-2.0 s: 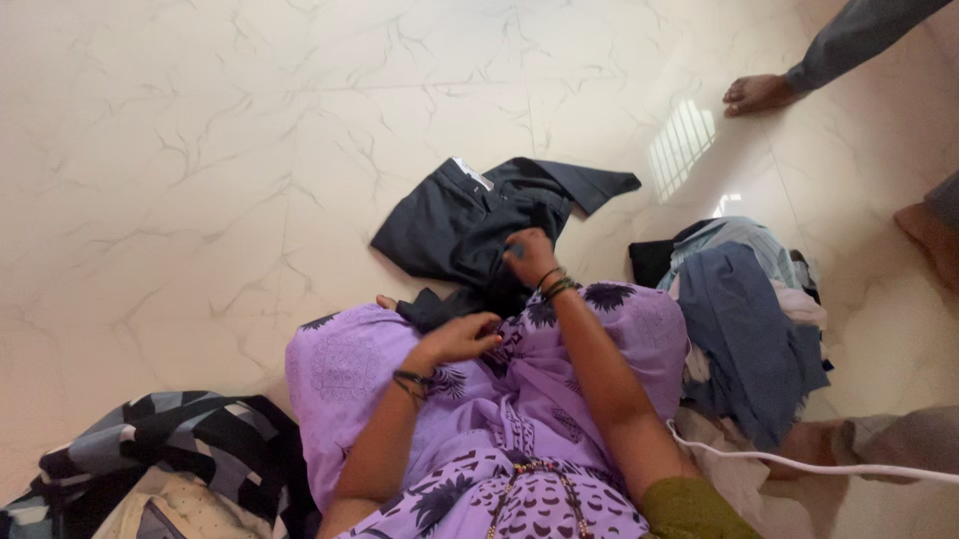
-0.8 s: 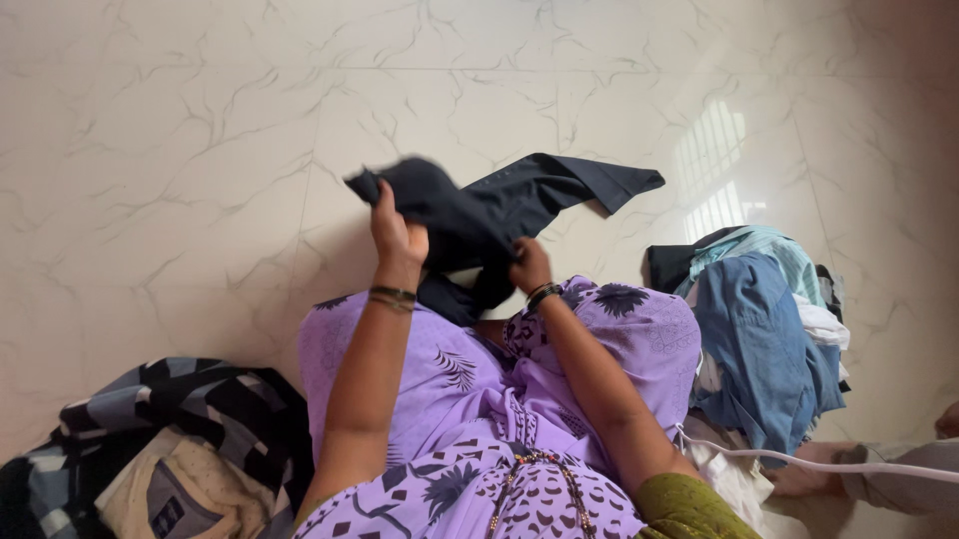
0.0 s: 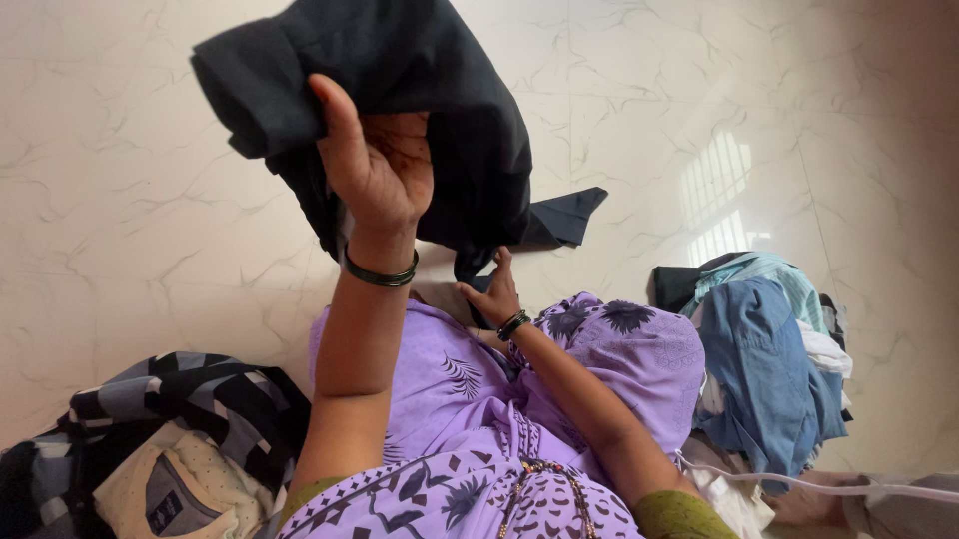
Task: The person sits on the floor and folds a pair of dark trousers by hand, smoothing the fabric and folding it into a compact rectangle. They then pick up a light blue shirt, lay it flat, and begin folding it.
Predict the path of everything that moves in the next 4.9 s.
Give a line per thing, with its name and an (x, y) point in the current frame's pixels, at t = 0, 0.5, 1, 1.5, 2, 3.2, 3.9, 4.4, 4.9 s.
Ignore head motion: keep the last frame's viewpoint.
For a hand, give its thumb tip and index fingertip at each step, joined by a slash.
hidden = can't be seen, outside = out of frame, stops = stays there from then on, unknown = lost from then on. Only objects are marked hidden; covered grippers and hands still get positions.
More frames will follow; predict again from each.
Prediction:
dark trousers: (450, 127) (394, 129) (395, 143) (395, 165) (386, 177) (412, 247) (424, 127) (432, 187) (430, 200)
left hand: (318, 96)/(367, 59) (265, 88)/(268, 18) (228, 90)/(223, 41) (284, 87)/(267, 59) (248, 114)/(244, 89) (364, 277)/(365, 265) (283, 170)/(281, 168) (298, 257)/(290, 260) (303, 270)/(291, 258)
right hand: (463, 283)/(499, 247) (534, 228)/(540, 223) (505, 248)/(504, 254) (483, 277)/(506, 243) (500, 276)/(502, 261) (463, 275)/(467, 264) (649, 139)/(644, 131) (651, 247)/(664, 241) (655, 239)/(669, 236)

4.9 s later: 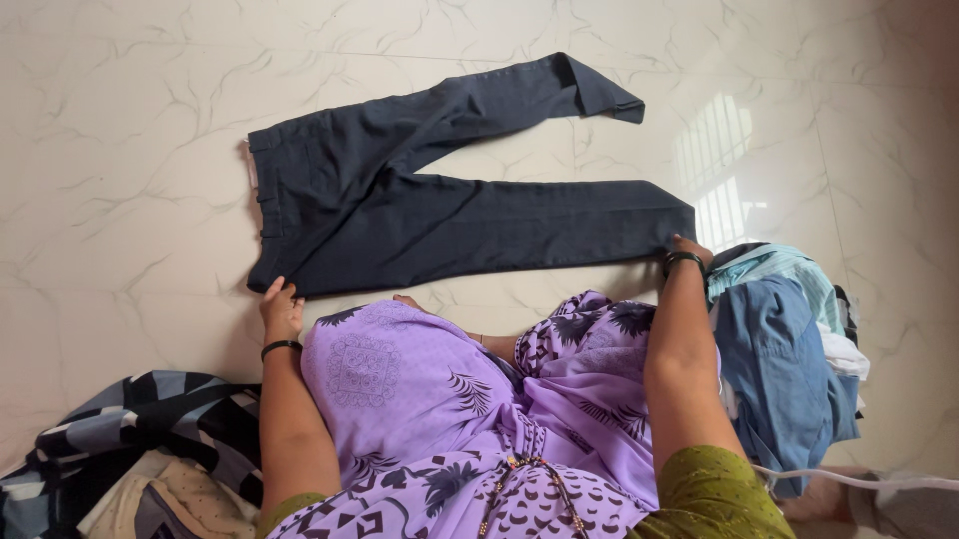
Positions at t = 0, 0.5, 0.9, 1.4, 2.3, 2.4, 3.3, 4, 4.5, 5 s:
left hand: (294, 278)/(280, 264) (298, 287)/(281, 264) (293, 302)/(285, 282) (368, 230)/(344, 205) (485, 238)/(466, 206) (484, 246)/(471, 210) (496, 250)/(469, 211) stops
right hand: (667, 230)/(681, 227) (710, 179)/(727, 153) (699, 235)/(708, 236) (537, 213)/(549, 190) (541, 218)/(562, 195) (491, 234)/(505, 202) (565, 207)/(579, 180) (616, 191)/(645, 174) (610, 208)/(634, 188) (546, 211)/(560, 183)

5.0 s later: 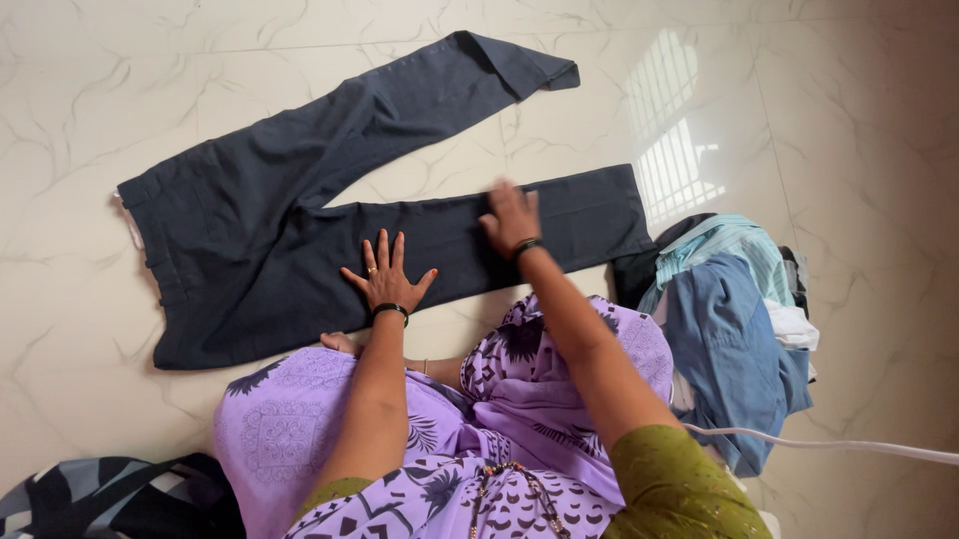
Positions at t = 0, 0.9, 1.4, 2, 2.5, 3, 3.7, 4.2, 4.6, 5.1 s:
left hand: (434, 273)/(399, 232) (433, 274)/(397, 233) (434, 277)/(398, 238) (438, 245)/(419, 229) outside outside (348, 347)/(321, 314) (238, 320)/(226, 307) (261, 290)/(249, 272) (297, 324)/(230, 287)
right hand: (485, 218)/(495, 186) (591, 193)/(611, 167) (489, 217)/(496, 184) (431, 248)/(434, 215) (541, 393)/(551, 370) (475, 381)/(465, 312) (666, 379)/(546, 295) (359, 256)/(354, 227) (334, 285)/(331, 256) (383, 279)/(381, 246)

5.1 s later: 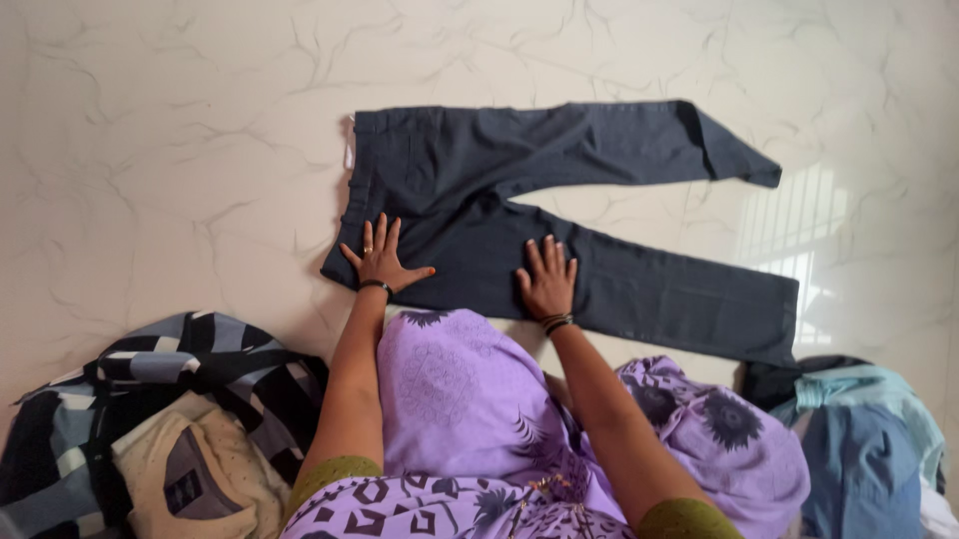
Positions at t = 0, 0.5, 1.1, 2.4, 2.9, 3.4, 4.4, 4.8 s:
dark trousers: (506, 222) (508, 216) (502, 232) (503, 236) (517, 231) (512, 223) (524, 228) (538, 240)
left hand: (432, 276)/(395, 221) (417, 253)/(385, 219) (436, 271)/(396, 211) (442, 249)/(394, 199) (439, 254)/(388, 200) (432, 266)/(381, 212) (420, 271)/(374, 219) (412, 274)/(367, 221)
right hand: (519, 272)/(532, 242) (634, 283)/(665, 269) (495, 277)/(507, 243) (493, 286)/(502, 267) (601, 265)/(607, 236) (572, 233)/(570, 205) (650, 239)/(644, 209) (693, 249)/(695, 237)

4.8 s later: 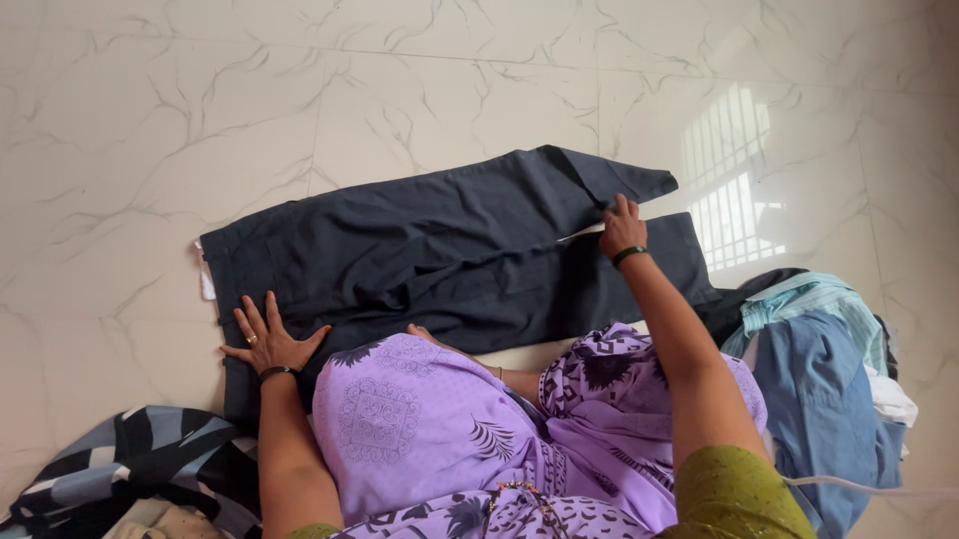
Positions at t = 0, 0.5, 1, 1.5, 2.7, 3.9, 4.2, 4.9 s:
dark trousers: (450, 262) (454, 256) (452, 265) (428, 271) (454, 274) stops
left hand: (330, 332)/(267, 292) (326, 333)/(263, 292) (300, 315)/(258, 296) (290, 287)/(254, 268) (368, 283)/(340, 261) (474, 275)/(416, 216) (472, 275)/(416, 215) (343, 262)/(305, 221)
right hand: (605, 230)/(604, 217) (612, 168)/(618, 127) (606, 214)/(634, 187) (542, 201)/(563, 166) (616, 218)/(648, 197) (592, 197)/(613, 166) (653, 201)/(681, 177) (574, 211)/(588, 174)

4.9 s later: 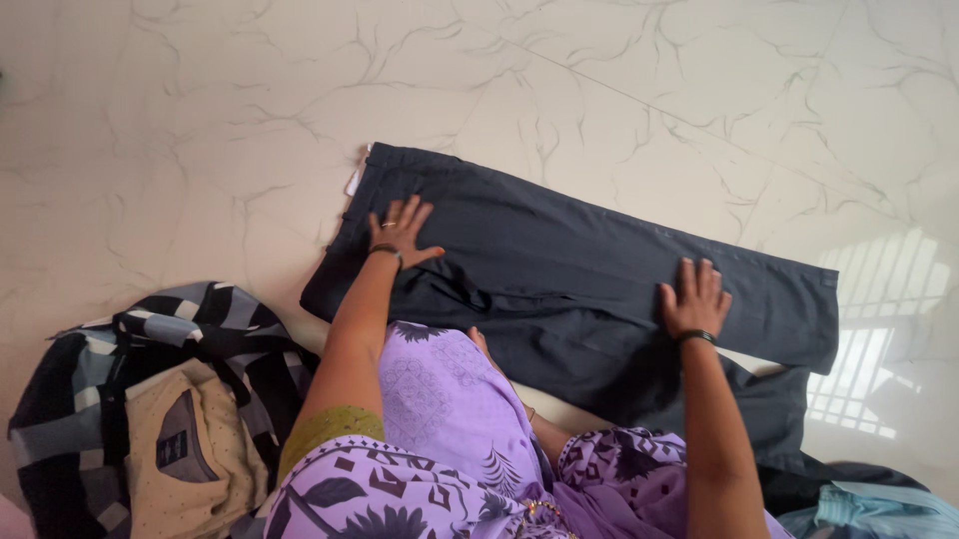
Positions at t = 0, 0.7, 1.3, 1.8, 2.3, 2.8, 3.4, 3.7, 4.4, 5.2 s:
dark trousers: (554, 292) (554, 292) (554, 292) (554, 292) (554, 292) (570, 278) (563, 257) (569, 238) (567, 250) (534, 289)
left hand: (440, 248)/(425, 202) (482, 274)/(477, 237) (427, 252)/(411, 218) (392, 243)/(364, 218) (358, 278)/(311, 254) (343, 285)/(307, 285) (320, 211)/(316, 215) (360, 151)/(333, 143) (399, 229)/(379, 230) (500, 260)/(500, 240)
right hand: (663, 284)/(689, 257) (541, 283)/(557, 253) (619, 274)/(646, 254) (712, 302)/(747, 291) (767, 367)/(802, 378) (750, 375)/(780, 370) (822, 358)/(824, 341) (833, 304)/(852, 303) (733, 351)/(762, 338) (716, 330)/(739, 314)

